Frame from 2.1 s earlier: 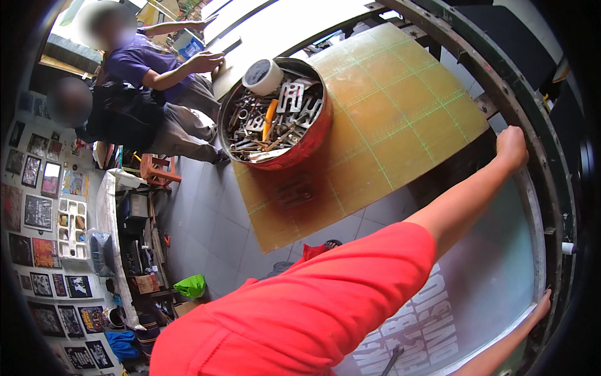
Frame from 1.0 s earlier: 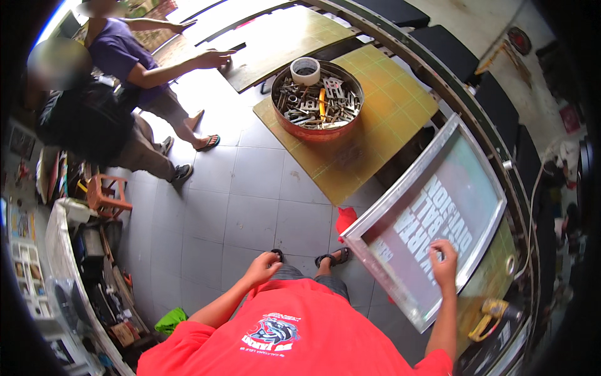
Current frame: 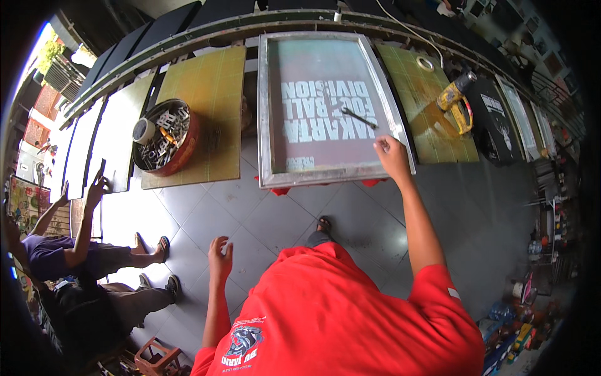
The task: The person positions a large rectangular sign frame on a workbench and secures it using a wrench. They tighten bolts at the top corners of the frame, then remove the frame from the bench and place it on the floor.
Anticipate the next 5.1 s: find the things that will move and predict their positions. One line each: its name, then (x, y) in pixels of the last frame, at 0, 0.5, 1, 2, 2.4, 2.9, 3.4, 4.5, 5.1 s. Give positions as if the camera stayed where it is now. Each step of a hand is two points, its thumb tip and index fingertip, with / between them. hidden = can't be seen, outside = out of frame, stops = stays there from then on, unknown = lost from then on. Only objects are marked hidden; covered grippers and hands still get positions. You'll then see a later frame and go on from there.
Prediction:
aluminium screen printing frame: (327, 105) (327, 105) (327, 105) (322, 120) (327, 109) (330, 104) hidden (328, 107) (328, 103)
dark open-ended wrench: (359, 118) (351, 118) (355, 115) (345, 71) (326, 49) (305, 34) (276, 26) hidden (275, 28)
left hand: (230, 246)/(226, 242) (270, 205)/(264, 194) (258, 79)/(253, 71) (261, 42)/(262, 45) (267, 50)/(252, 50) (272, 51)/(257, 53) unknown
right hand: (375, 148)/(378, 145) (358, 122)/(361, 118) (358, 122)/(362, 120) (349, 78)/(348, 77) (327, 51)/(324, 51) (308, 34)/(308, 33) (277, 27)/(277, 26) (252, 32)/(252, 33) (276, 28)/(276, 28)

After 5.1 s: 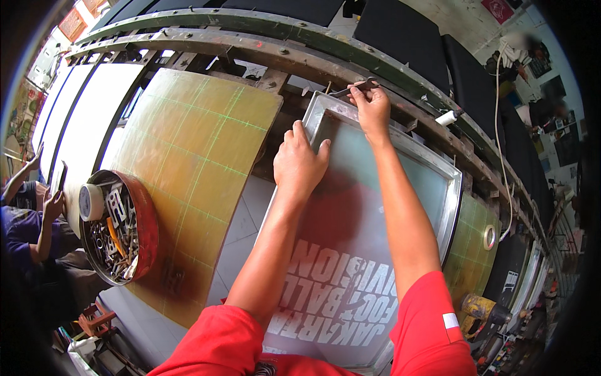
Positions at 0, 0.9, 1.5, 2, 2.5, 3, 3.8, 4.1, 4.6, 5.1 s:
dark open-ended wrench: (351, 89) (341, 79) (451, 133) (459, 154) (464, 169) (481, 170) (474, 168) (473, 165) (473, 154) (471, 151)
left hand: (326, 143)/(296, 125) (323, 143)/(301, 137) (319, 142)/(292, 129) stops
right hand: (352, 87)/(354, 86) (333, 82)/(337, 81) (453, 122)/(452, 124) (457, 165)/(457, 169) (454, 163)/(457, 170) (489, 153)/(483, 154) (481, 165)/(475, 163) (474, 160)/(469, 164) (465, 152)/(469, 156) (462, 151)/(465, 153)

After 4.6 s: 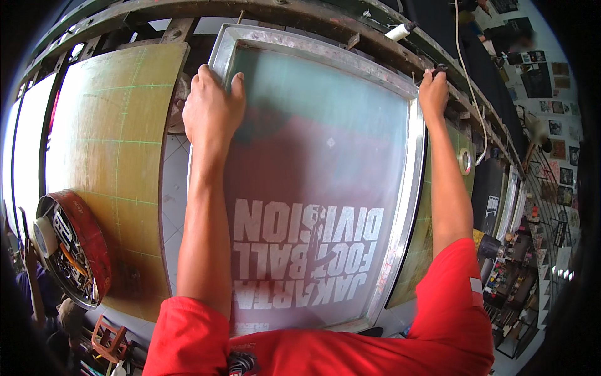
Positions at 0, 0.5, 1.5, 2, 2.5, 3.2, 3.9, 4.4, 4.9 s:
aluminium screen printing frame: (315, 174) (315, 176) (309, 185) (303, 187) (310, 184) (296, 208) stops
dark open-ended wrench: (436, 71) (433, 69) (430, 67) (421, 67) (411, 131) (371, 246) (336, 277) (327, 282) (320, 288)
left hand: (238, 76)/(204, 70) (234, 76)/(204, 74) (233, 73)/(207, 75) (228, 71)/(202, 75) (231, 74)/(209, 78) (60, 259)/(58, 253) (71, 252)/(68, 254) (81, 247)/(74, 247) (74, 249)/(76, 251)
right hand: (426, 70)/(431, 74) (422, 68)/(426, 71) (421, 66)/(426, 70) (424, 65)/(424, 69) (451, 71)/(448, 70) (361, 252)/(360, 248) (331, 287)/(331, 281) (322, 293)/(323, 285) (316, 297)/(316, 290)

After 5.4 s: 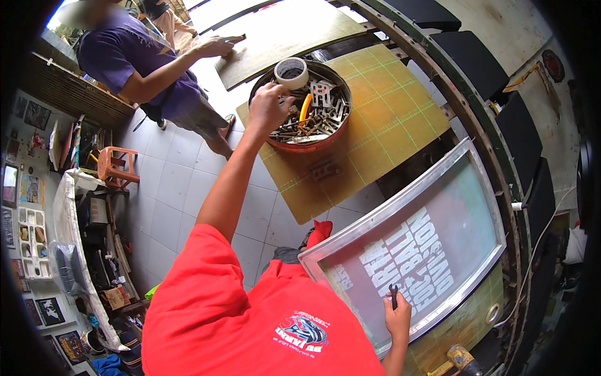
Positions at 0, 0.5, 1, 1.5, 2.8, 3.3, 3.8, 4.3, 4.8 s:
dark open-ended wrench: (393, 297) (392, 297) (394, 298) (392, 295) (385, 299) (388, 296) (387, 295) (398, 290) (472, 234)
slotted metal bracket with bolts: hidden hidden hidden hidden hidden hidden (342, 81) (420, 135) (462, 168)
left hand: (294, 102)/(290, 91) (311, 106)/(311, 89) (286, 109)/(290, 89) (305, 103)/(319, 93) (311, 102)/(316, 98) (307, 86)/(309, 84) (329, 77)/(330, 78) (410, 132)/(413, 134) (455, 164)/(454, 162)
right hand: (386, 300)/(389, 297) (384, 300)/(388, 297) (386, 301)/(389, 298) (384, 298)/(388, 295) (378, 302)/(383, 298) (380, 301)/(384, 297) (380, 299)/(385, 296) (392, 292)/(396, 288) (465, 229)/(462, 231)

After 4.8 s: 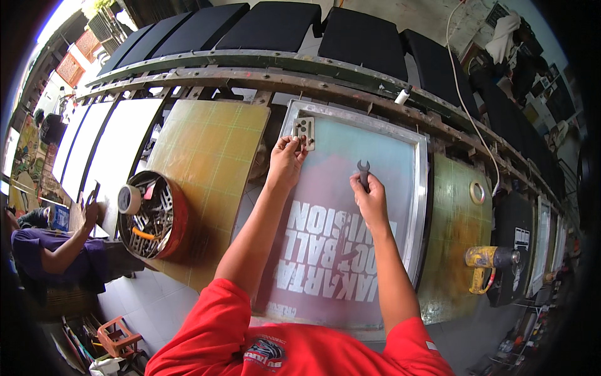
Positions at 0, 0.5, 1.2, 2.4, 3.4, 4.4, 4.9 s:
dark open-ended wrench: (364, 177) (348, 153) (333, 118) (307, 91) (305, 92) (311, 94) (300, 93)
slotted metal bracket with bolts: (304, 133) (280, 104) (283, 96) (296, 100) stops
left hand: (294, 137)/(292, 137) (280, 105)/(276, 98) (286, 96)/(282, 95) (289, 96)/(289, 99) (288, 99)/(290, 102) (295, 100)/(295, 103) (295, 99)/(293, 100)
right hand: (351, 181)/(352, 184) (336, 154)/(339, 157) (324, 124)/(327, 125) (301, 98)/(303, 97) (301, 100)/(304, 98) (306, 99)/(313, 97) (298, 97)/(301, 92)

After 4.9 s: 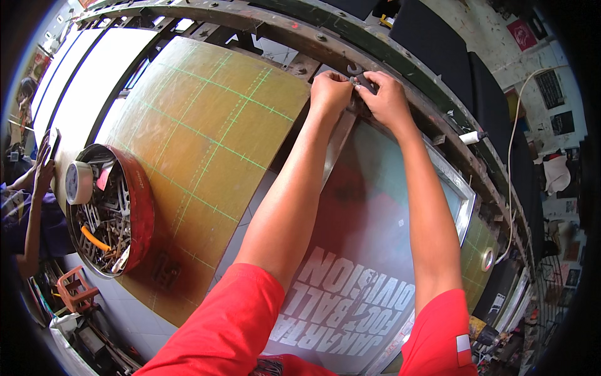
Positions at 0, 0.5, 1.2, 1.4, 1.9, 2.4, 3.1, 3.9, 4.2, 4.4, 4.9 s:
dark open-ended wrench: (362, 80) (360, 77) (358, 77) (359, 79) (365, 82) (360, 79) (367, 82) (371, 86) (384, 101) (393, 109) (431, 142)
slotted metal bracket with bolts: (356, 89) (355, 94) (355, 94) (357, 94) (359, 94) (356, 94) (357, 92) (363, 94) (372, 98) (382, 106) (423, 139)
left hand: (349, 84)/(345, 85) (348, 85)/(345, 85) (350, 85)/(344, 89) (350, 86)/(346, 88) (351, 90)/(350, 85) (351, 88)/(352, 85) (347, 89)/(354, 84) (352, 93)/(355, 86) (359, 94)/(357, 89) (358, 89)/(354, 87) (360, 89)/(348, 82)
right hand: (360, 86)/(363, 78) (357, 88)/(364, 82) (359, 86)/(359, 80) (362, 87)/(359, 79) (362, 92)/(365, 80) (357, 91)/(366, 84) (359, 88)/(361, 86) (362, 94)/(371, 89) (366, 116)/(382, 92) (376, 123)/(394, 98) (416, 155)/(431, 132)

